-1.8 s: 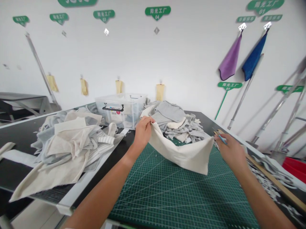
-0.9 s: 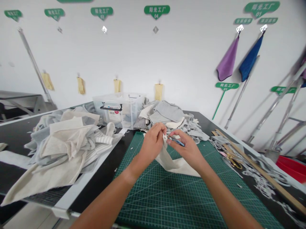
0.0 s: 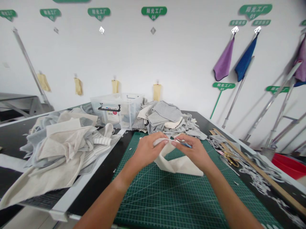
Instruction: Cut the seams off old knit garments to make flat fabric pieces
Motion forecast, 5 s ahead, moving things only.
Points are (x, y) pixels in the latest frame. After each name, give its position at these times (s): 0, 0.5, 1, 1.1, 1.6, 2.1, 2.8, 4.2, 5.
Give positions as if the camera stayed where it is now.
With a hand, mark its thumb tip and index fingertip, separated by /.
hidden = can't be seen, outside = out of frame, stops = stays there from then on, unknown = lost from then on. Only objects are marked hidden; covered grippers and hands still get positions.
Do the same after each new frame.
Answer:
cream knit fabric piece: (171, 163) (173, 162) (172, 161) (173, 161) (174, 160) (175, 158) (178, 135) (173, 185) (175, 187)
blue thread snips: (183, 143) (189, 145) (198, 143) (199, 142) (206, 142) (212, 140) (270, 102) (201, 147) (201, 148)
left hand: (166, 141)/(169, 142) (164, 139)/(167, 140) (162, 139)/(165, 140) (162, 139)/(165, 140) (163, 142)/(166, 144) (163, 143)/(166, 142) (152, 121)/(153, 117) (157, 140)/(157, 139) (154, 138)/(155, 138)
right hand: (174, 142)/(175, 143) (178, 147)/(180, 150) (185, 143)/(188, 145) (186, 142)/(192, 145) (189, 141)/(191, 140) (193, 136)/(195, 137) (233, 103)/(241, 102) (197, 149)/(198, 151) (199, 149)/(200, 151)

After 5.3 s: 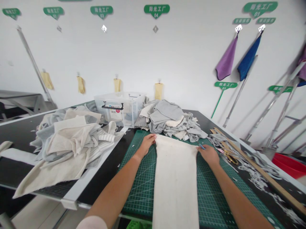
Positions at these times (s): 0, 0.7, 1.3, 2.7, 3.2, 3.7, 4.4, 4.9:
cream knit fabric piece: (176, 181) (176, 181) (176, 179) (176, 183) (175, 181) (174, 182) (174, 191) (174, 191)
blue thread snips: (201, 147) (201, 147) (200, 147) (202, 147) (192, 142) hidden hidden hidden
left hand: (158, 136)/(158, 136) (157, 136)/(156, 136) (157, 136)/(156, 136) (159, 138)/(160, 140) (160, 138)/(160, 141) (163, 141)/(164, 141) (164, 142)/(165, 142) (165, 143)/(165, 144)
right hand: (198, 147)/(200, 149) (198, 147)/(200, 148) (197, 147)/(199, 148) (200, 147)/(201, 148) (188, 141)/(189, 148) (168, 140)/(167, 145) (169, 143)/(170, 149) (168, 144)/(169, 150)

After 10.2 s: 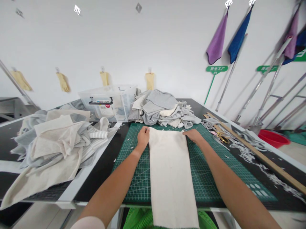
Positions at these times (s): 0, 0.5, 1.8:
cream knit fabric piece: (171, 174) (171, 173) (168, 167)
right hand: (182, 132)/(187, 134) (182, 131)/(190, 132) (189, 127)/(194, 130)

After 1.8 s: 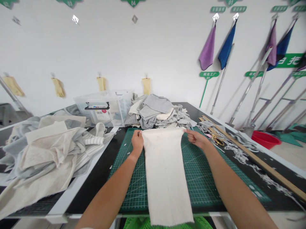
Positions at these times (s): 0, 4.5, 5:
cream knit fabric piece: (165, 172) (195, 168) (196, 166)
left hand: (140, 132)/(141, 132) (151, 149)/(145, 151) (149, 143)/(150, 143)

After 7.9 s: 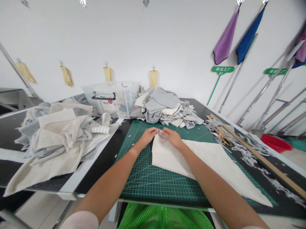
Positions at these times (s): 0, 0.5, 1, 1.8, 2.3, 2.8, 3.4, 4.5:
cream knit fabric piece: (203, 161) (203, 161) (203, 161) (203, 161) (190, 150) (194, 126) (179, 125) (172, 150)
blue thread snips: (161, 131) (160, 132) (160, 132) (165, 131) (180, 113) (205, 104) (292, 72) hidden
left hand: (159, 130)/(161, 132) (158, 131)/(160, 133) (159, 131)/(159, 133) (161, 131)/(160, 131) (166, 141)/(168, 141) (160, 114)/(163, 111) (142, 78)/(146, 75) (154, 125)/(153, 124)
right hand: (161, 131)/(164, 136) (161, 131)/(163, 136) (160, 131)/(164, 137) (161, 131)/(163, 134) (174, 117)/(175, 120) unknown

